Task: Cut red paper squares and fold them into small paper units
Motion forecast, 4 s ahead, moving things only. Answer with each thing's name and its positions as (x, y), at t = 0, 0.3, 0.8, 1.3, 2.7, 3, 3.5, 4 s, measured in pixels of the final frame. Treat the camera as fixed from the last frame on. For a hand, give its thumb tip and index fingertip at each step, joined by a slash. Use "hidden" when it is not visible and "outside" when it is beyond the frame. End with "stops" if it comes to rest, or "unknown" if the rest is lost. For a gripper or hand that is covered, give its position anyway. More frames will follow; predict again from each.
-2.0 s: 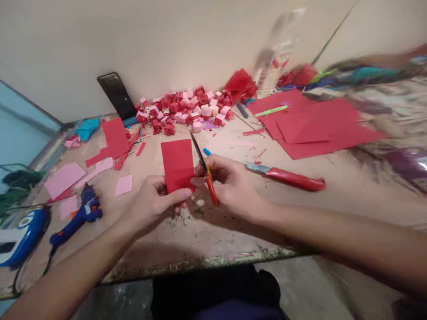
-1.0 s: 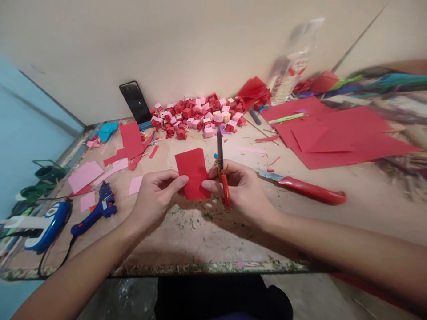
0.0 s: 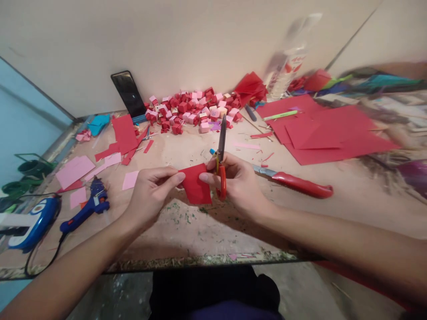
small red paper square: (195, 184) (197, 186) (201, 184) (203, 176) (189, 183) (179, 175) (174, 190) (169, 210)
scissors with red and yellow handles: (221, 158) (220, 160) (227, 153) (236, 144) (219, 153) (208, 171) (215, 165) (242, 195)
left hand: (186, 174)/(186, 184) (186, 173)/(187, 182) (195, 181)/(190, 190) (203, 193)/(197, 204) (197, 182)/(197, 176) (188, 172)/(188, 165) (186, 191)/(185, 191) (187, 201)/(179, 196)
right hand: (196, 180)/(209, 171) (195, 180)/(209, 171) (200, 169)/(214, 166) (204, 159)/(222, 159) (199, 171)/(210, 171) (193, 190)/(200, 183) (210, 184)/(219, 187) (246, 210)/(247, 198)

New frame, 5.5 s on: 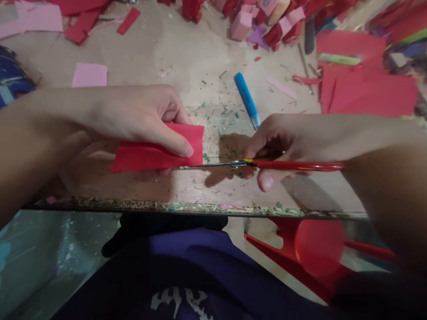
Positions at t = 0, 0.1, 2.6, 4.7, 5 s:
small red paper square: (160, 150) (160, 151) (161, 151) (195, 103) (195, 94)
scissors with red and yellow handles: hidden (248, 164) hidden (325, 43) (257, 69)
left hand: (176, 51)/(190, 98) (186, 60)/(192, 101) (196, 140)/(186, 159) (238, 82)/(216, 100) (227, 51)/(208, 71)

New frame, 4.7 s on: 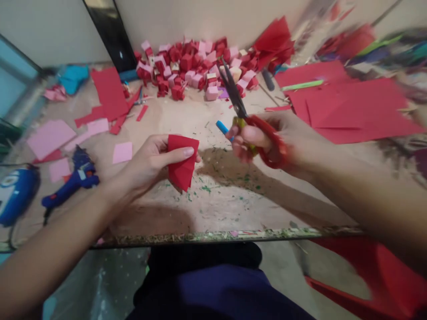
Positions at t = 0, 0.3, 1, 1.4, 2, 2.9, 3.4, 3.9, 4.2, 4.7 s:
small red paper square: (182, 160) (181, 156) (187, 152) (176, 148) (172, 147) (172, 147) (170, 146) (170, 146) (171, 146) (167, 138)
scissors with red and yellow handles: (244, 118) (213, 135) (214, 150) (209, 165) (210, 170) (210, 170) (210, 170) (209, 170) (209, 168) (213, 157)
left hand: (202, 147)/(197, 153) (192, 134)/(187, 141) (204, 149)/(195, 155) (193, 143)/(187, 155) (189, 140)/(179, 155) (191, 141)/(183, 155) (187, 139)/(181, 150) (188, 141)/(179, 154) (188, 140)/(179, 154) (182, 134)/(180, 144)
right hand: (230, 133)/(232, 140) (198, 155)/(206, 149) (199, 171)/(209, 163) (201, 185)/(201, 175) (198, 190)/(194, 178) (196, 190)/(200, 182) (195, 195)/(198, 182) (195, 193)/(197, 183) (194, 187)/(199, 182) (196, 167)/(204, 166)

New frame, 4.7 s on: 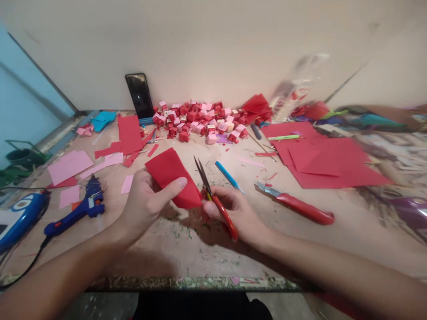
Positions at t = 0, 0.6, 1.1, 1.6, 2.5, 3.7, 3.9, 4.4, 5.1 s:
small red paper square: (173, 178) (181, 178) (193, 181) (197, 183) (194, 180) (192, 186) (193, 188) (193, 196) (195, 187)
scissors with red and yellow handles: (210, 195) (263, 148) stops
left hand: (186, 176)/(183, 183) (192, 177)/(186, 170) (198, 183)/(191, 172) (202, 197)/(191, 172) (187, 176)/(188, 167) (174, 175)/(179, 176) (181, 173)/(184, 174) (194, 181)/(190, 180) (198, 197)/(199, 176)
right hand: (196, 204)/(202, 203) (264, 147)/(263, 149) (193, 189)/(191, 193) (195, 190)/(196, 193) (203, 183)/(202, 187) (212, 188)/(200, 179) (209, 184)/(204, 183) (197, 187)/(194, 194) (202, 179)/(201, 187)

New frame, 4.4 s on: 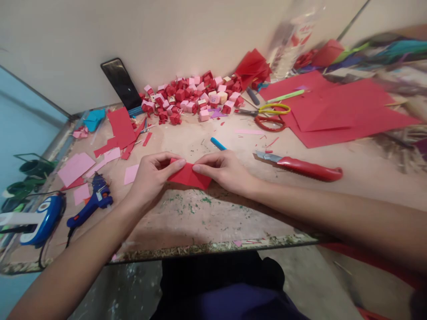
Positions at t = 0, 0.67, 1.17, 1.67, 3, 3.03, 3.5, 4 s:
small red paper square: (189, 175) (190, 167) (188, 160) (176, 151) (179, 148) (179, 148) (190, 151) (191, 163)
left hand: (187, 160)/(185, 161) (194, 175)/(192, 155) (172, 148)/(176, 164) (158, 141)/(164, 147) unknown
right hand: (192, 167)/(192, 174) (196, 158)/(196, 166) (199, 146)/(195, 164) (193, 178)/(181, 151) (189, 176)/(180, 150) (189, 176)/(180, 150) (192, 162)/(194, 166) (189, 171)/(197, 174)

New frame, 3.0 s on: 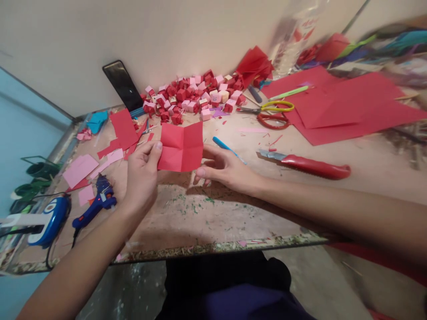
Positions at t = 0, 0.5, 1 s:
small red paper square: (181, 148) (193, 150) (193, 162)
left hand: (163, 141)/(171, 147) (173, 148)/(177, 150) (194, 167)/(194, 161)
right hand: (192, 176)/(182, 150) (195, 162)/(196, 166) (192, 171)/(199, 174)

